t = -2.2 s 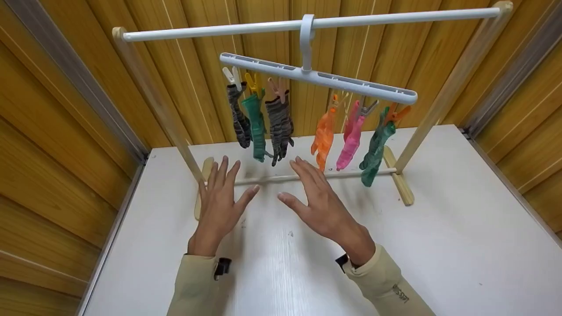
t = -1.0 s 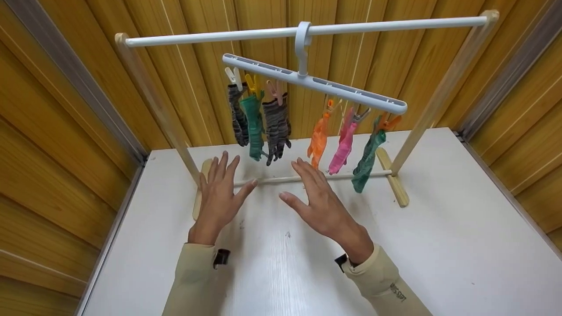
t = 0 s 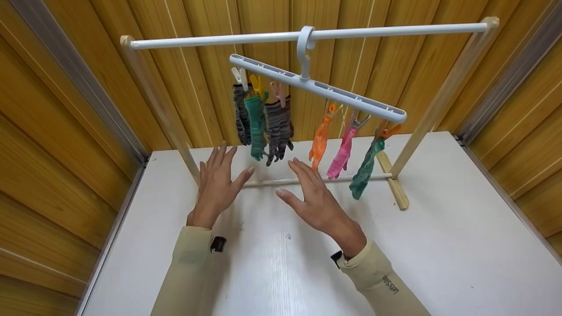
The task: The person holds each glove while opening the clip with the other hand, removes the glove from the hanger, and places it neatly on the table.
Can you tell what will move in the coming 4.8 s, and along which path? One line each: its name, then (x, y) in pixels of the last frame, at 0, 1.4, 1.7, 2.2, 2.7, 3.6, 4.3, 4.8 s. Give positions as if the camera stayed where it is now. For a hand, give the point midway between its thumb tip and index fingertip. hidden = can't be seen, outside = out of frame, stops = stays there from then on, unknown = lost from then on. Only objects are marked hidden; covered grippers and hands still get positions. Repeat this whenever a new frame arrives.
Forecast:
left hand: (249, 161) (237, 146) (236, 141) (236, 138) (234, 130) (226, 109) (228, 99) (233, 95)

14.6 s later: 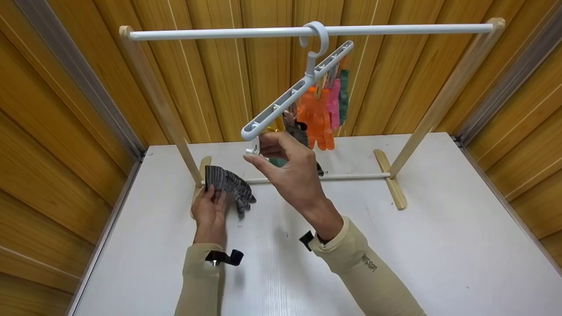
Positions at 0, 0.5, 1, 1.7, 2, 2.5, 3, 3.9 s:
grey striped glove: (229, 186) (231, 192) (235, 196) (237, 201) (239, 201) (237, 210) stops
left hand: (214, 186) (213, 193) (212, 195) (213, 193) (215, 192) (221, 192) (222, 187) (227, 182)

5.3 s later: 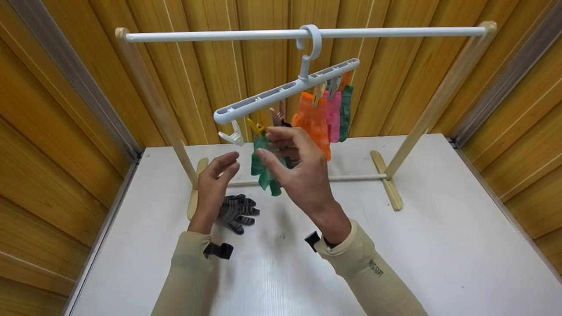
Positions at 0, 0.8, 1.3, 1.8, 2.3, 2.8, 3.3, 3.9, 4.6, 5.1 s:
green glove: (263, 165) (263, 165) (263, 165) (253, 160) (261, 167) (268, 171) stops
left hand: (241, 161) (246, 145) (247, 143) (250, 145) (259, 144) (266, 143) (264, 143) (261, 147) (261, 145) (259, 143)
right hand: (270, 145) (269, 145) (270, 145) (272, 144) (276, 141) (283, 137) (277, 134) (271, 130) stops

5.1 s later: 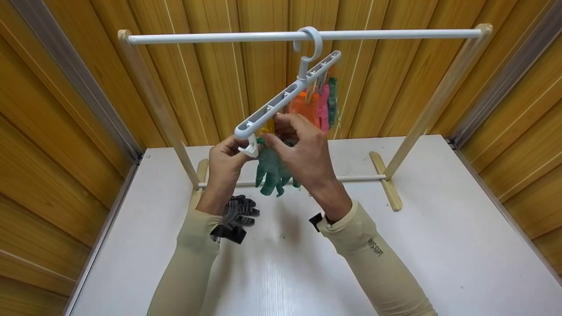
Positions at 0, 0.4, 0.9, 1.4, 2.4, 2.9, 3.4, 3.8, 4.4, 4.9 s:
green glove: (271, 168) (272, 167) (272, 168) (273, 168) (276, 172) (273, 175) (270, 179) (267, 181) (262, 186) (249, 202)
left hand: (259, 143) (259, 144) (258, 145) (260, 148) (262, 151) (262, 158) (259, 164) (256, 166) (250, 171) (236, 190)
right hand: (272, 131) (272, 132) (273, 132) (274, 130) (279, 130) (282, 129) stops

